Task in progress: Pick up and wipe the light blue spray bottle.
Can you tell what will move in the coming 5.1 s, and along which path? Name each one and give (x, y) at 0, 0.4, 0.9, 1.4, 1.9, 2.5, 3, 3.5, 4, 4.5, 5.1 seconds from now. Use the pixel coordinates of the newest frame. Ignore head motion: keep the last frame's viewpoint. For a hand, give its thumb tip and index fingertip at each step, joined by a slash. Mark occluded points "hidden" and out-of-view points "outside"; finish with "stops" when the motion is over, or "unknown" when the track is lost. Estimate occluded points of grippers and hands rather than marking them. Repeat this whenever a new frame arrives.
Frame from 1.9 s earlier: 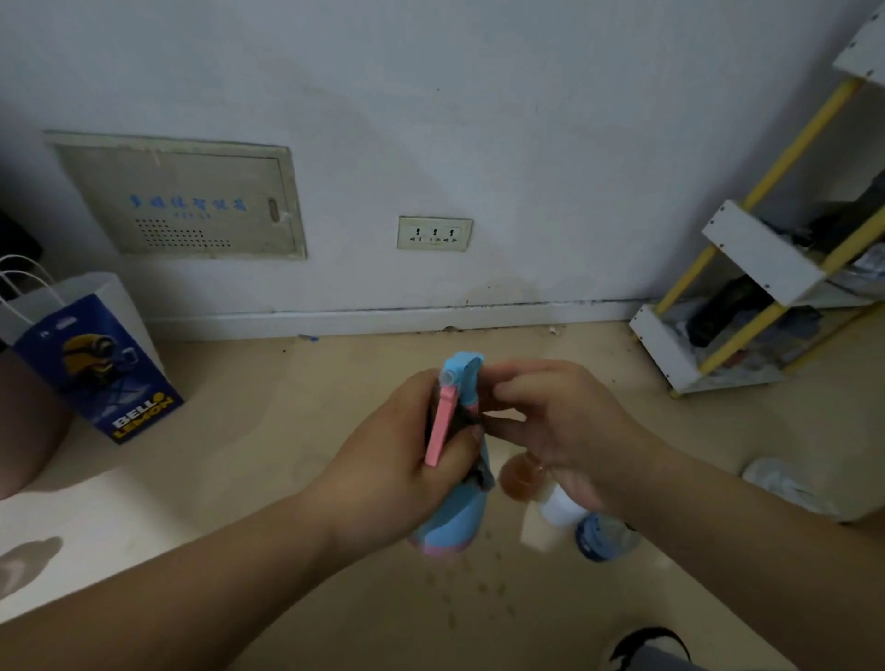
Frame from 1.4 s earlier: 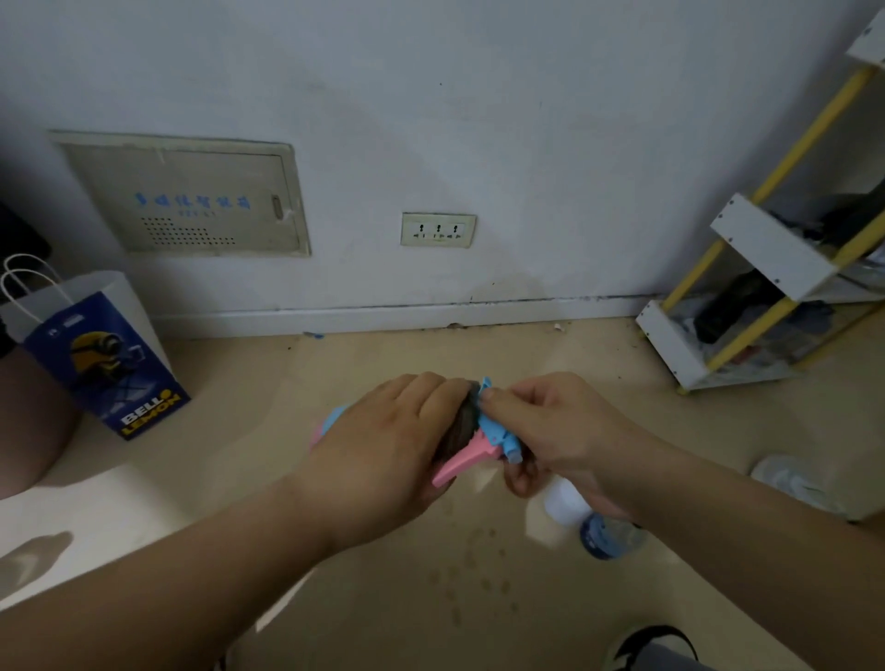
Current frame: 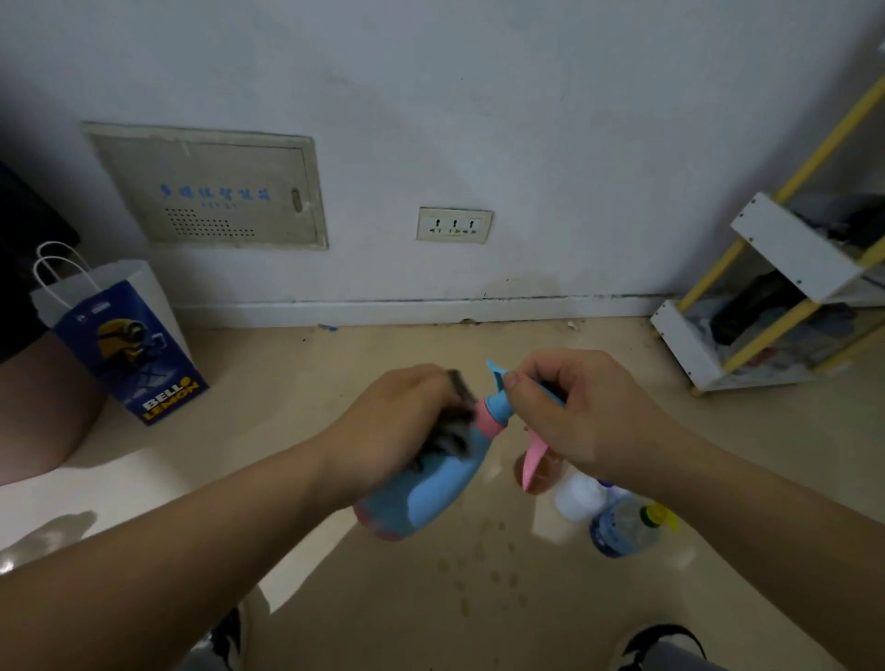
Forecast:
light blue spray bottle with pink trigger: (437, 470) (434, 487) (461, 437) (455, 413) (473, 400) (479, 397) (450, 483) (437, 494) (444, 430) (484, 426) (488, 455)
dark gray cleaning cloth: (448, 423) (418, 422) (382, 421) (372, 394) (375, 375) (470, 387) (481, 430) (452, 430) (483, 441) (488, 459) (427, 466)
right hand: (508, 374)/(517, 408) (504, 388)/(517, 420) (547, 346)/(563, 393) (524, 356)/(532, 413) (551, 357)/(551, 403) (528, 346)/(527, 406) (488, 396)/(530, 442) (475, 394)/(508, 396) (490, 390)/(490, 430) (499, 396)/(516, 420) (526, 386)/(536, 405)

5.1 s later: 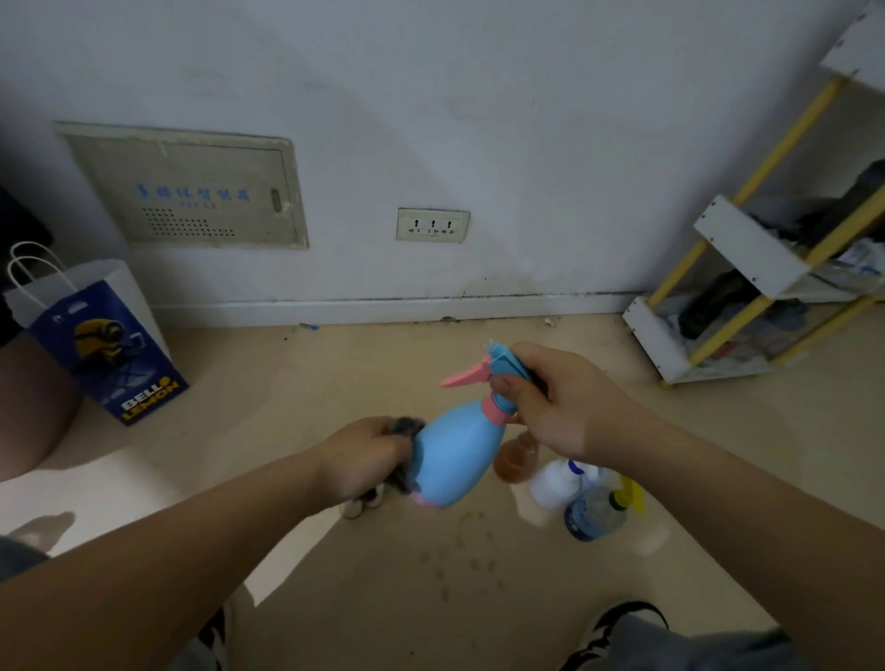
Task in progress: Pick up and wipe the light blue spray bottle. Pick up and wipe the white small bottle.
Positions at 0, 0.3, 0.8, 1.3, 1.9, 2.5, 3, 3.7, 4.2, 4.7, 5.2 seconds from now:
light blue spray bottle with pink trigger: (462, 443) (498, 402) (467, 419) (467, 442) stops
dark gray cleaning cloth: (404, 454) (398, 442) (367, 433) (328, 455) (295, 500) (292, 494) (273, 477) (289, 360) (348, 342) (412, 353) (357, 336)
small white bottle: (353, 508) (353, 508) (353, 508) (353, 508) (353, 508) (345, 499) (327, 489) (352, 397) (400, 436) (441, 429) (440, 428)
left hand: (409, 460)/(419, 465) (406, 442)/(409, 450) (378, 437)/(377, 453) (335, 450)/(342, 461) (303, 505)/(288, 503) (298, 499)/(288, 496) (283, 480)/(280, 479) (304, 352)/(307, 362) (348, 328)/(358, 340) (416, 312)/(399, 347) (342, 282)/(375, 313)
right hand: (494, 376)/(503, 393) (522, 352)/(535, 374) (480, 396)/(485, 400) (471, 415)/(478, 402) (344, 488)/(347, 462) (355, 491)/(357, 489) (322, 478)/(340, 464) (355, 346)/(344, 356) (372, 369)/(370, 389) (413, 367)/(391, 362) (405, 372)/(400, 387)

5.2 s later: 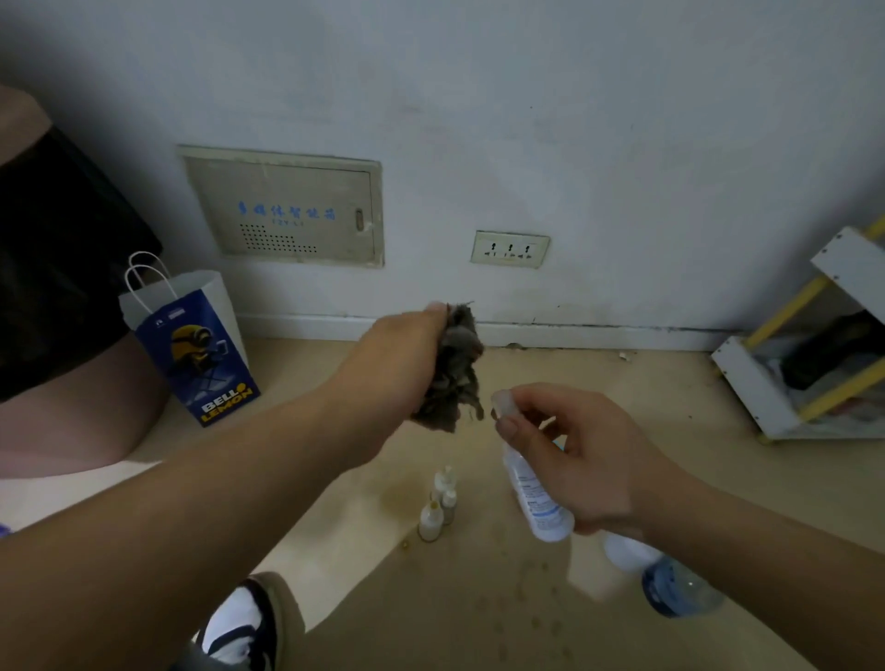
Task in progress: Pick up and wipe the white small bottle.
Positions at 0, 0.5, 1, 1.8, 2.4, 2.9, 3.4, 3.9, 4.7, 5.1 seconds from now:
dark gray cleaning cloth: (451, 368) (463, 428) (511, 396) (444, 431) (407, 420) (398, 427) (353, 431) (334, 371) (394, 442) (409, 423)
small white bottle: (534, 479) (515, 452) (525, 389) (482, 408) (459, 379) (444, 399) (413, 388) (416, 430) (421, 451) (430, 422)
left hand: (440, 310)/(471, 345) (473, 366)/(496, 409) (530, 400)/(534, 367) (447, 393)/(470, 400) (408, 382)/(425, 389) (396, 389)/(419, 419) (361, 382)/(379, 407) (329, 333)/(352, 352) (421, 501)/(418, 457) (418, 457)/(408, 410)
right hand: (502, 414)/(495, 430) (518, 385)/(503, 391) (535, 356)/(533, 374) (516, 365)/(504, 375) (496, 338)/(484, 351) (467, 378)/(469, 387) (438, 363)/(435, 378) (435, 398)/(442, 396) (435, 410)/(435, 395) (450, 370)/(469, 439)

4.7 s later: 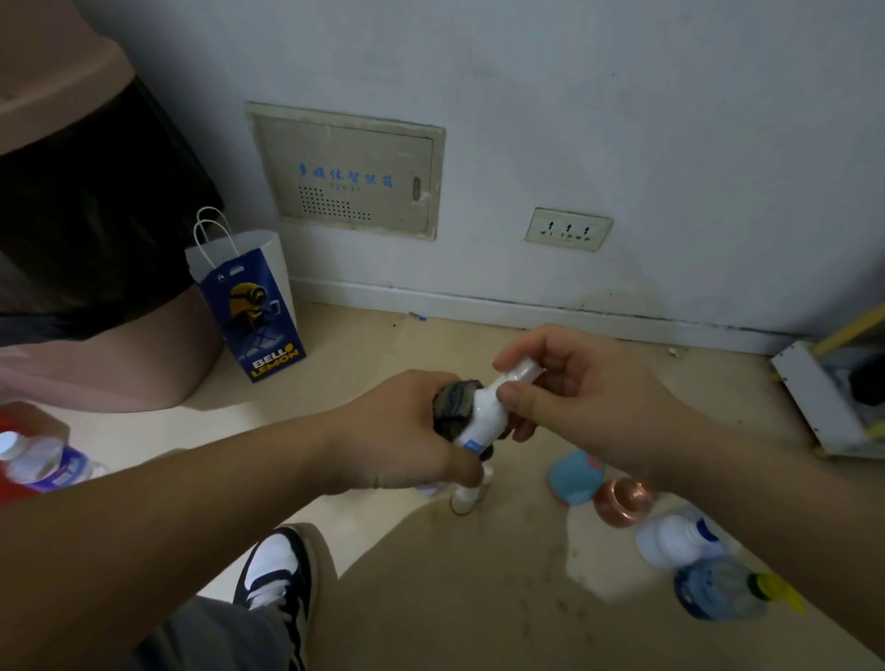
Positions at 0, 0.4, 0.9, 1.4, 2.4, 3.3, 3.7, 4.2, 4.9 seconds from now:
dark gray cleaning cloth: (458, 412) (473, 395) (446, 425) (480, 405) (475, 408) (449, 423) (619, 393) (536, 480) (513, 528)
small white bottle: (480, 425) (489, 397) (487, 414) (495, 404) (499, 411) (510, 387) (550, 410) (607, 442) (633, 577)
left hand: (484, 473)/(480, 429) (480, 429)/(472, 382) (494, 482)/(475, 448) (495, 438)/(490, 393) (510, 461)/(497, 402) (469, 362)/(461, 399) (641, 385)/(645, 384) (559, 411)/(544, 455) (529, 510)/(516, 524)
right hand: (505, 384)/(505, 369) (521, 345)/(535, 417) (513, 359)/(524, 387) (505, 343)/(540, 423) (532, 331)/(539, 415) (548, 353)/(564, 400) (622, 397)/(623, 443) (659, 410)/(687, 476) (653, 567)/(659, 568)

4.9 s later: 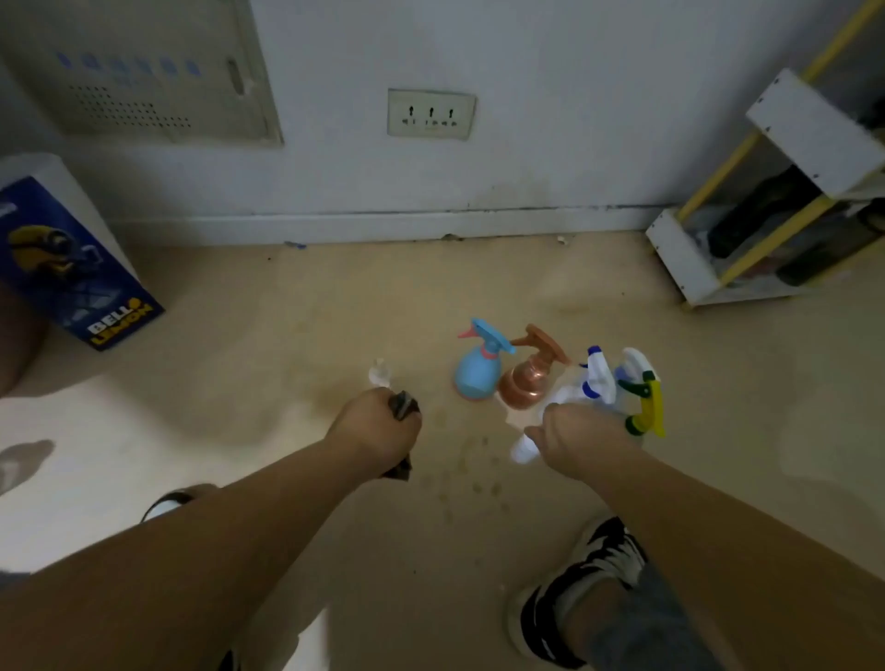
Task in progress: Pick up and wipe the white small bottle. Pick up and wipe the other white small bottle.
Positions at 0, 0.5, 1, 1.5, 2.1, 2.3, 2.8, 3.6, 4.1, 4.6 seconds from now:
dark gray cleaning cloth: (401, 429) (384, 448) (309, 448) (288, 427) (280, 355) (284, 341) (329, 224) (420, 278) (415, 282) (363, 232)
small white bottle: (365, 415) (365, 415) (365, 415) (364, 406) (344, 358) (355, 304) (411, 355) (464, 357) (473, 354) (424, 326)
left hand: (414, 408)/(405, 424) (397, 432)/(390, 438) (318, 437)/(308, 445) (294, 422)/(287, 433) (254, 320)/(281, 336) (262, 268)/(290, 312) (284, 162)/(299, 232) (421, 194)/(459, 248) (397, 223)/(428, 260) (338, 169)/(387, 209)
right hand: (541, 432)/(549, 431) (559, 445)/(560, 440) (382, 422)/(394, 432) (354, 410)/(360, 414) (338, 334)/(347, 324) (349, 273)/(338, 251) (372, 274)/(365, 281) (430, 274)/(406, 262) (427, 272)/(403, 272) (405, 273)/(394, 270)

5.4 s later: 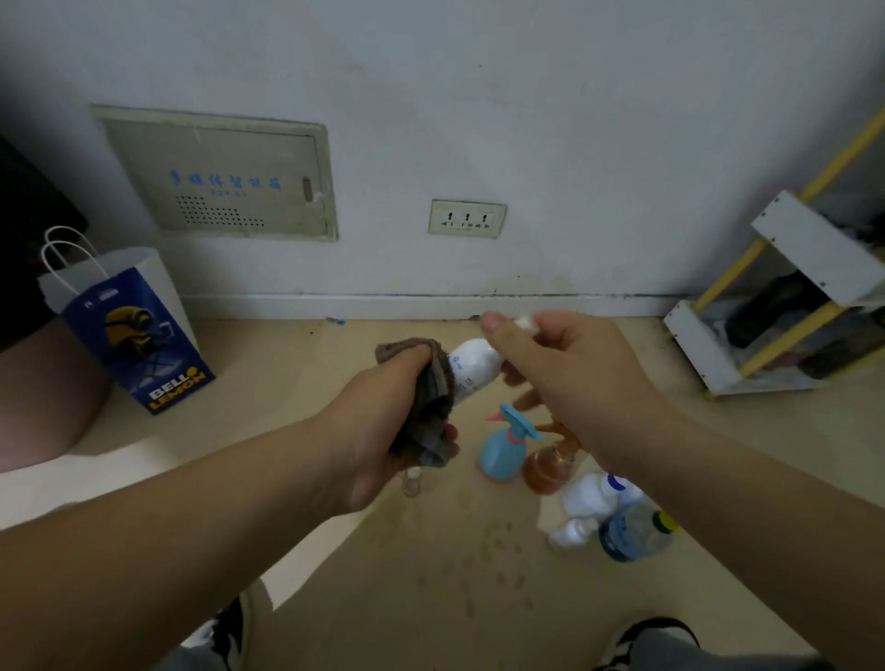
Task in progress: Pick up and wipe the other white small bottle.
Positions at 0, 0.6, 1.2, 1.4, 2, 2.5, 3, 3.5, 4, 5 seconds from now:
dark gray cleaning cloth: (425, 400) (384, 384) (390, 415) (368, 396) (451, 373) (460, 384) (407, 406) (411, 445) (510, 373) (446, 570)
small white bottle: (474, 365) (460, 364) (468, 377) (463, 392) (469, 387) (474, 390) (456, 371) (453, 392) (517, 491) (590, 603)
left hand: (438, 358)/(456, 392) (406, 365)/(457, 354) (409, 390)/(447, 433) (358, 353)/(384, 380) (440, 353)/(443, 387) (455, 348)/(461, 388) (401, 350)/(419, 373) (410, 388)/(452, 443) (498, 389)/(499, 404) (455, 516)/(448, 551)
right hand: (489, 314)/(495, 359) (523, 337)/(528, 393) (541, 333)/(540, 396) (513, 341)/(531, 391) (506, 335)/(512, 382) (482, 358)/(481, 376) (500, 343)/(500, 367) (477, 364)/(495, 389) (505, 391)/(518, 414) (594, 585)/(610, 595)

